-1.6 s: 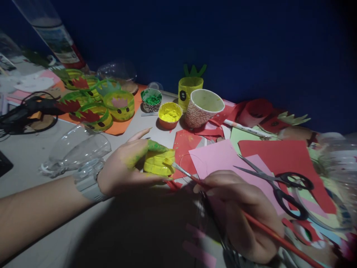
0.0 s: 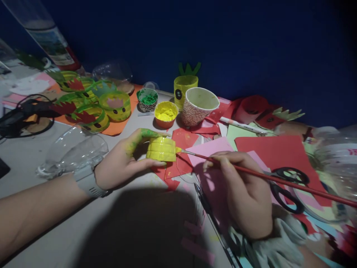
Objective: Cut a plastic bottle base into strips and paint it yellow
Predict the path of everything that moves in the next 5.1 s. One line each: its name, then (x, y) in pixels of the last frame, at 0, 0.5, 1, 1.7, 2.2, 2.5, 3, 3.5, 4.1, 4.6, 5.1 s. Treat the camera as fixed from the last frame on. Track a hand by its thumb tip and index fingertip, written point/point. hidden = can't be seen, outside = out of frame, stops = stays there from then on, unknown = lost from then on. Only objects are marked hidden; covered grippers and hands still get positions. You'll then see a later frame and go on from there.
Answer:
yellow painted plastic bottle base: (162, 150) (163, 152) (163, 152) (161, 152) (160, 149) (159, 145) (162, 150) (159, 153) (162, 158) (161, 160) (165, 165)
red-handled paintbrush: (266, 176) (261, 185) (259, 185) (271, 192) (291, 199) (296, 184) (290, 163) (280, 170) (274, 189) (302, 191) (354, 222)
left hand: (161, 163)/(162, 140) (161, 167)/(161, 142) (160, 167)/(161, 143) (155, 168)/(154, 136) (152, 167)/(154, 134) (152, 164)/(156, 134) (156, 165)/(155, 136) (161, 169)/(158, 144) (172, 175)/(164, 153) (173, 181)/(164, 156) (177, 187)/(170, 161)
right hand: (221, 162)/(215, 162) (221, 172)/(215, 173) (228, 174)/(223, 174) (235, 178)/(228, 174) (247, 177)/(238, 177) (245, 164)/(239, 167) (259, 154)/(241, 162) (242, 157)/(233, 166) (232, 176)/(229, 174) (244, 175)/(243, 172) (249, 186)/(248, 182)

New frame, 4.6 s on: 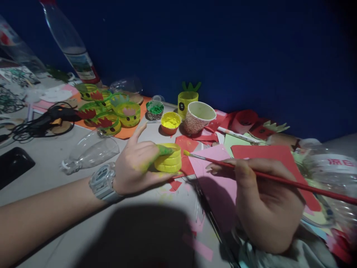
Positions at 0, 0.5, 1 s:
red-handled paintbrush: (269, 176) (293, 190) (293, 189)
right hand: (232, 168)/(231, 165) (234, 174)/(233, 171) (232, 174)/(230, 175)

